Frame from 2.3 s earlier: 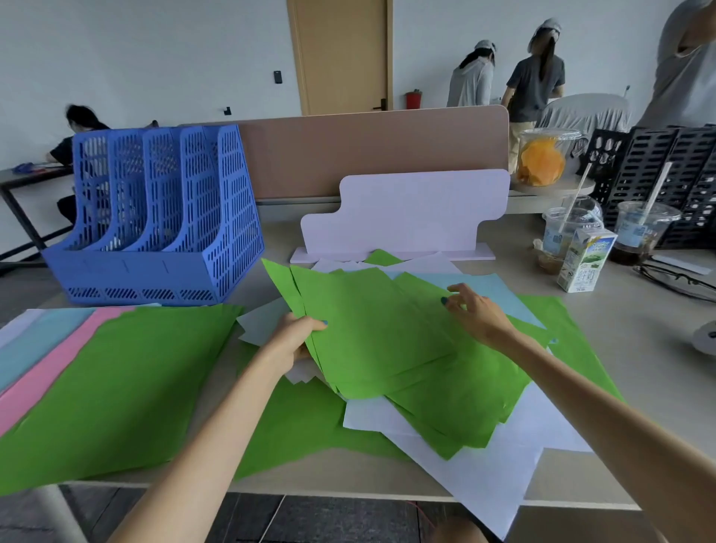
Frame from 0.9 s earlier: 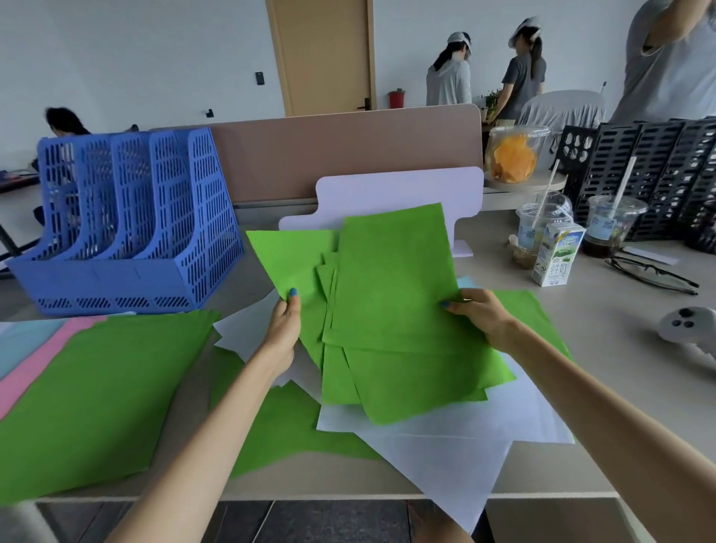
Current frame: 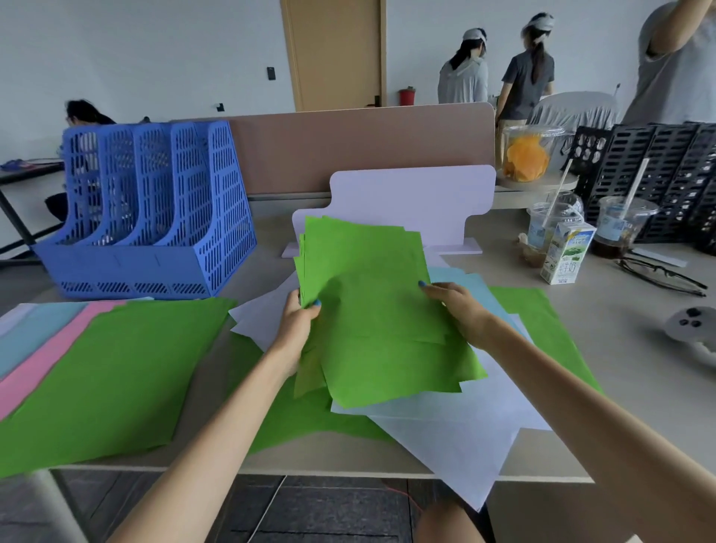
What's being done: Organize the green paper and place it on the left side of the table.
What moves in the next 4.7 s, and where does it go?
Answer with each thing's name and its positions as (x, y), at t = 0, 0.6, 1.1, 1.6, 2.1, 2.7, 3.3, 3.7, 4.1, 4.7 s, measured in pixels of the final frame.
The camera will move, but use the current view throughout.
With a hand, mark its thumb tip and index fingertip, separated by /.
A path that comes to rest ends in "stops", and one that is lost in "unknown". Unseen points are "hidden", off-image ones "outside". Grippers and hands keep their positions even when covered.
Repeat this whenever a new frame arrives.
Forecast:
stack of green paper: (375, 313) (356, 361) (344, 368) (345, 370) (349, 376) (346, 407) (358, 334) (395, 352) (439, 350) (440, 356)
green paper sheet: (293, 409) (293, 409) (231, 415) (228, 371) (144, 278) (316, 327) (351, 333) hidden hidden hidden
green paper sheet: (545, 330) (545, 330) (545, 330) (545, 330) (545, 330) (545, 330) (545, 330) (545, 330) (538, 348) (523, 336)
left hand: (318, 305)/(315, 291) (275, 353)/(274, 333) (247, 369)/(219, 356) (229, 332)/(224, 313) (115, 207)/(119, 196) (248, 315)/(253, 317) (291, 331)/(270, 330) (345, 347)/(345, 325) (389, 347)/(393, 328) (395, 351)/(384, 335)
right hand: (415, 288)/(422, 294) (403, 346)/(397, 336) (390, 361)/(396, 356) (391, 361)/(395, 357) (390, 368)/(393, 362) (405, 332)/(406, 349) (420, 353)/(406, 332) (447, 346)/(439, 333) (526, 340)/(572, 321) (566, 325)/(576, 303)

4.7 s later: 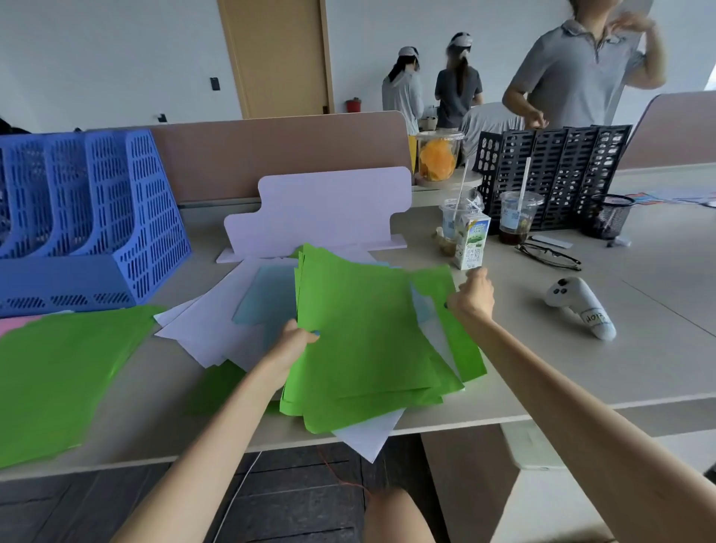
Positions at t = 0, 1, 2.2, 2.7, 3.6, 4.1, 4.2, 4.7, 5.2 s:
stack of green paper: (360, 339) (363, 356) (349, 327) (320, 275) (295, 208) (308, 244) (309, 243) (315, 231) (312, 243)
green paper sheet: (447, 319) (352, 243) (347, 320) hidden hidden hidden hidden hidden hidden
left hand: (318, 338)/(310, 326) (263, 286)/(320, 314) (306, 316)/(304, 304) (270, 274)/(257, 250) (231, 184)/(212, 166) (244, 227)/(240, 222) (247, 227)/(242, 212) (254, 221)/(238, 214) (247, 247)/(233, 237)
right hand: (461, 300)/(470, 281) (399, 211)/(380, 192) (401, 316)/(393, 293) (354, 280)/(361, 260) (331, 208)/(330, 195) (336, 229)/(356, 221) (335, 222)/(353, 219) (343, 228)/(350, 221) (353, 251)/(352, 248)

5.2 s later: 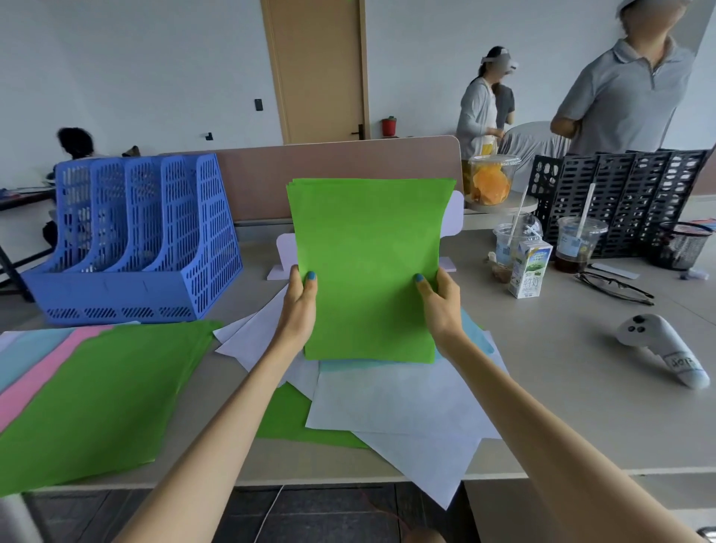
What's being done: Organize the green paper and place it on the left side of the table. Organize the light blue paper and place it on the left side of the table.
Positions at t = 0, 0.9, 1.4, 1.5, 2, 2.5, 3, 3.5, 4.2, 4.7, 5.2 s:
stack of green paper: (370, 269) (169, 363) (129, 397) (128, 397) (127, 400) (136, 395) (116, 399) stops
stack of light blue paper: (386, 363) (386, 363) (386, 363) (386, 363) (386, 363) (386, 363) (386, 363) (386, 363) (380, 314) (364, 317) (329, 309)
left hand: (313, 273)/(296, 261) (95, 352)/(84, 368) (55, 382)/(41, 401) (57, 385)/(41, 405) (60, 379)/(49, 374) (82, 367)/(79, 354) (182, 364)/(194, 359) (289, 348)/(292, 338) (296, 337)/(310, 331) (277, 303)/(299, 315) (283, 300)/(292, 300)
right hand: (415, 279)/(412, 276) (221, 343)/(213, 341) (183, 382)/(194, 361) (184, 382)/(198, 361) (185, 368)/(188, 363) (199, 370)/(200, 364) (262, 363)/(251, 355) (370, 359)/(372, 344) (360, 360)/(382, 325) (374, 321)/(375, 318) (357, 286)/(358, 280)

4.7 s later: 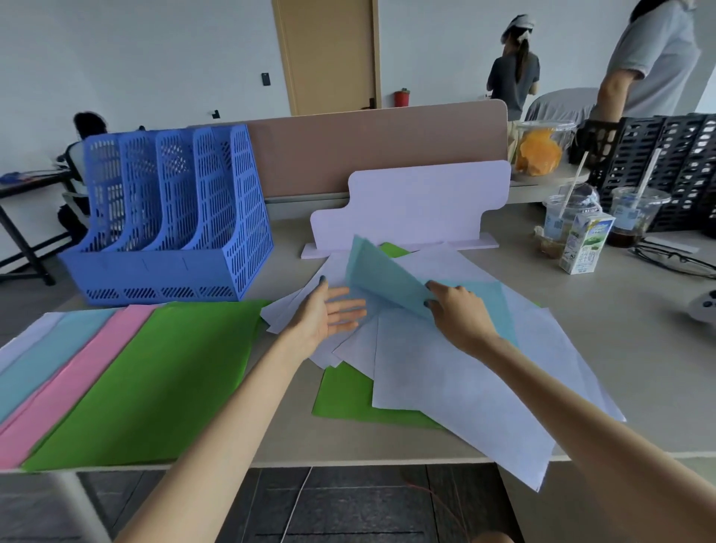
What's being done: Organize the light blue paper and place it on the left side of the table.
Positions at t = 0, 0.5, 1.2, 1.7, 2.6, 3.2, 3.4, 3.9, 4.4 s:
stack of light blue paper: (420, 293) (391, 284) (413, 348) (406, 345) (380, 295) (371, 265) (366, 267) (322, 263) (189, 312)
left hand: (329, 280)/(350, 292) (341, 276)/(347, 276) (322, 313)/(316, 309) (311, 321)/(313, 316) (325, 305)/(326, 304) (307, 288)/(304, 267) (302, 289)/(304, 281) (237, 278)/(222, 253) (72, 370)/(109, 356)
right hand: (433, 298)/(432, 295) (422, 260)/(420, 254) (469, 332)/(445, 314) (463, 332)/(442, 308) (442, 321)/(425, 299) (419, 293)/(416, 282) (413, 305)/(415, 295) (364, 292)/(362, 286) (226, 343)/(216, 326)

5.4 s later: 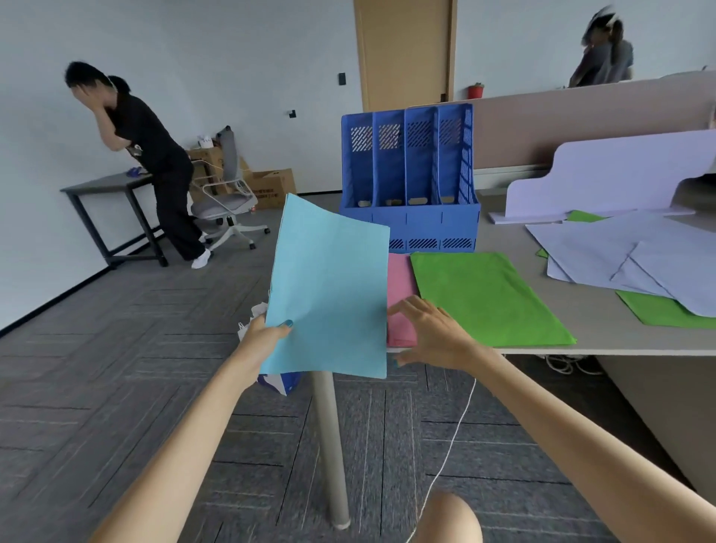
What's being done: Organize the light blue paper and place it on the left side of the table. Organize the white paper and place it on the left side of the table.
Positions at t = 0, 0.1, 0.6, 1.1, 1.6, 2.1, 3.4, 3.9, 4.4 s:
stack of green paper: (483, 298) (483, 298) (479, 298) (524, 302) (529, 300) (487, 296) (474, 302) stops
stack of light blue paper: (330, 293) (326, 297) (317, 295) (353, 298) (389, 296) (361, 304) (323, 292) stops
stack of pink paper: (401, 293) (401, 293) (395, 289) (443, 262) (439, 264) (401, 287) (381, 301) stops
left hand: (292, 322)/(295, 315) (284, 324)/(289, 317) (271, 329)/(275, 321) (318, 318)/(320, 308) (355, 287)/(351, 295) (343, 294)/(331, 286) (562, 271)/(567, 278) (626, 274)/(631, 282) (640, 268)/(624, 262)
right hand: (393, 359)/(389, 309) (396, 361)/(389, 305) (422, 320)/(411, 298) (484, 286)/(476, 281) (485, 289)/(476, 285) (442, 316)/(435, 309) (633, 281)/(617, 279) outside/(713, 280) outside

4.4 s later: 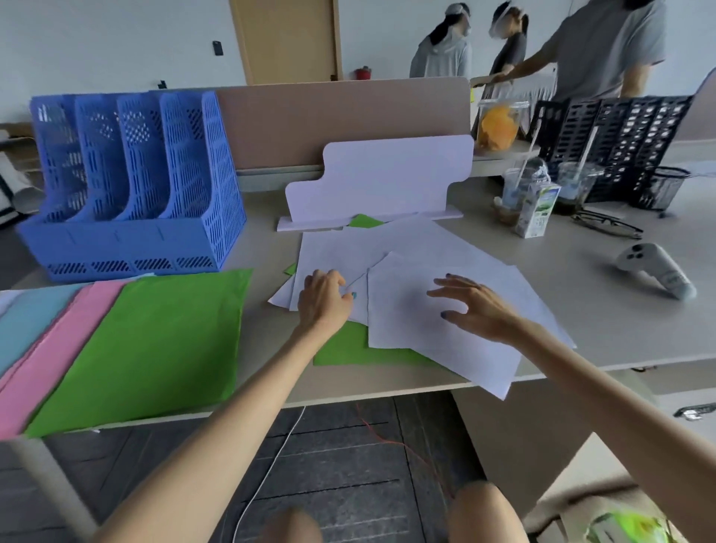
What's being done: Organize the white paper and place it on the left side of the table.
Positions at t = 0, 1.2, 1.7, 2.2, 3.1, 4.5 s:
stack of white paper: (436, 302) (420, 306) (413, 296) (356, 270) (348, 282) (369, 270)
left hand: (350, 290)/(341, 283) (340, 274)/(346, 261) (328, 244)/(328, 244) (303, 253)/(305, 261) (301, 261)/(283, 276) (325, 259)/(327, 258)
right hand: (442, 313)/(428, 291) (436, 271)/(453, 250) (439, 276)/(435, 275) (398, 264)/(398, 262) (386, 287)/(397, 260) (425, 262)/(421, 255)

